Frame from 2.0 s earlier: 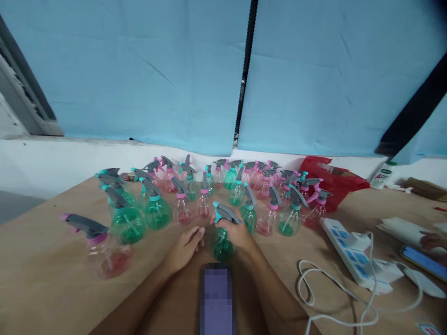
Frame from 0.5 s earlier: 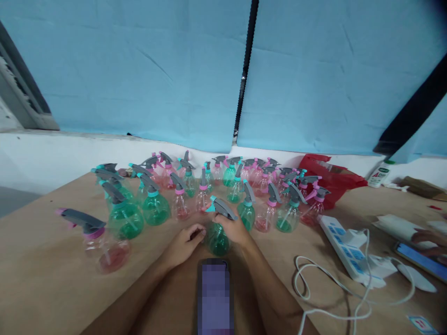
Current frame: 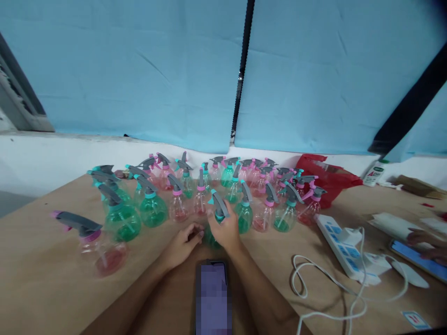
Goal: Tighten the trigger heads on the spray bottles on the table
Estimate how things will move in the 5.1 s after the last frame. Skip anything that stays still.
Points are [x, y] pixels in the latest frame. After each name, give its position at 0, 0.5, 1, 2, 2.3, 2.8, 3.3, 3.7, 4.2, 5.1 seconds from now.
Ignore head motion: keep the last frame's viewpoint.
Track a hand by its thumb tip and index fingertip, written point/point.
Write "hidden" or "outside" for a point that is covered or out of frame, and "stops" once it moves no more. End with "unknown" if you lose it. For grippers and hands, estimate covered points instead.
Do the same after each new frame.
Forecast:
green spray bottle: [216, 226] [214, 211] [218, 206] [222, 205] stops
green spray bottle: [244, 212] [244, 212] [244, 212] [242, 214] [241, 217] [241, 225] [224, 231] [221, 231] stops
left hand: [204, 233]/[205, 233] [201, 229]/[200, 220] [202, 230]/[203, 224] [206, 234]/[209, 222] [209, 237]/[214, 222] [212, 234]/[215, 218] [206, 229]/[210, 226] [206, 231]/[211, 230] stops
right hand: [213, 213]/[214, 202] [213, 214]/[220, 197] [221, 209]/[226, 193] [242, 198]/[253, 184] [241, 199]/[247, 189] [240, 205]/[237, 202] [220, 217]/[210, 210] [217, 217]/[208, 213] [217, 217]/[208, 215] [216, 218]/[207, 216]

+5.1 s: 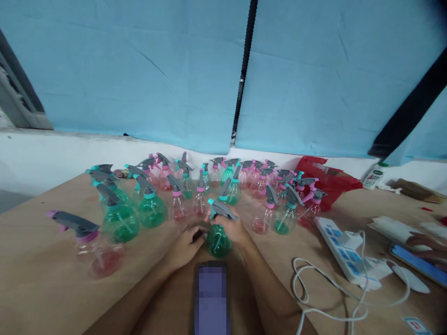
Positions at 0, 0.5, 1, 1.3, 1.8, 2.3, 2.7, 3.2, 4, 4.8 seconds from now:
green spray bottle: [219, 234] [235, 232] [245, 217] [246, 212] [240, 211] stops
pink spray bottle: [264, 216] [264, 216] [264, 216] [264, 216] [267, 215] [263, 218] [262, 224] [262, 227] [225, 234] [217, 232]
right hand: [216, 220]/[207, 218] [233, 216]/[222, 212] [243, 202]/[253, 192] [243, 208]/[250, 193] [269, 205]/[276, 190] [267, 199]/[276, 191] [266, 201]/[276, 192] [266, 199]/[266, 190] [221, 216]/[216, 204] [215, 217]/[208, 215]

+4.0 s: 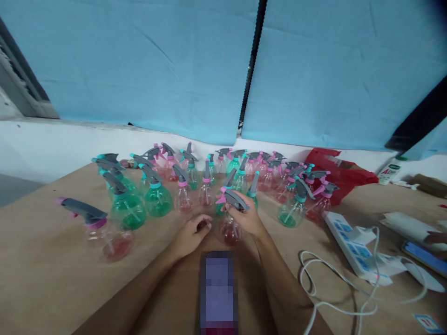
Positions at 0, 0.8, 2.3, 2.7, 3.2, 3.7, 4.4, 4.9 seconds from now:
pink spray bottle: [231, 225] [223, 223] [222, 225] [242, 221] [272, 220] [270, 213] stops
right hand: [227, 207]/[222, 195] [220, 208]/[214, 206] [217, 210]/[210, 205] [251, 193]/[246, 186] [278, 195]/[277, 196] [278, 194]/[277, 192] [309, 186]/[323, 174] [294, 192]/[305, 184]

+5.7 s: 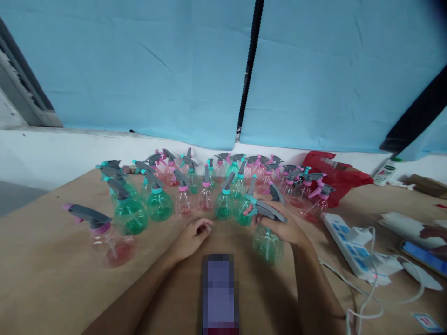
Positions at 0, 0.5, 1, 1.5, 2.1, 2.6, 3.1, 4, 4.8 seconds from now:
pale green spray bottle: [268, 238] [242, 229] [226, 225] [225, 225] [225, 226] [225, 227] [225, 225] [299, 229] [289, 213]
right hand: [258, 220]/[248, 214] [229, 216]/[218, 213] [224, 214]/[215, 209] [222, 214]/[216, 212] [223, 212]/[215, 208] [223, 215]/[214, 211] [220, 212]/[215, 202] [303, 207]/[308, 204] [295, 204]/[308, 195]

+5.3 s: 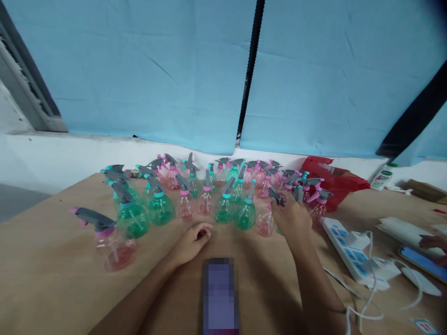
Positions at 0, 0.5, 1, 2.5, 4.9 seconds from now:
pink spray bottle: [266, 219] [265, 221] [261, 243] [221, 234] [262, 217]
right hand: [274, 200]/[280, 193] [270, 204]/[276, 202] [262, 219]/[269, 209] [216, 218]/[214, 222] [266, 202]/[273, 193]

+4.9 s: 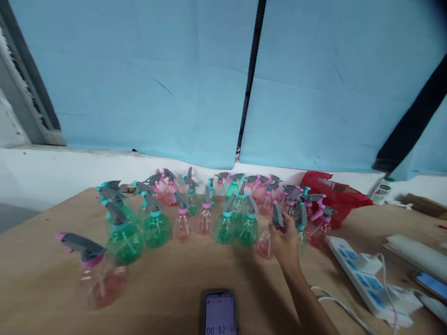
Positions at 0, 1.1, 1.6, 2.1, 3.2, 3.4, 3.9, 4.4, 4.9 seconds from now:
green spray bottle: [248, 226] [245, 227] [241, 235] [223, 250] [224, 260] [223, 263] [223, 264] [223, 262] [224, 260]
right hand: [271, 221]/[278, 212] [247, 214]/[247, 208] [248, 219]/[244, 211] [226, 229]/[223, 227] [219, 245]/[214, 243] [217, 250]/[211, 246] [214, 249]/[210, 241] [219, 248]/[212, 245] [220, 245]/[214, 243]

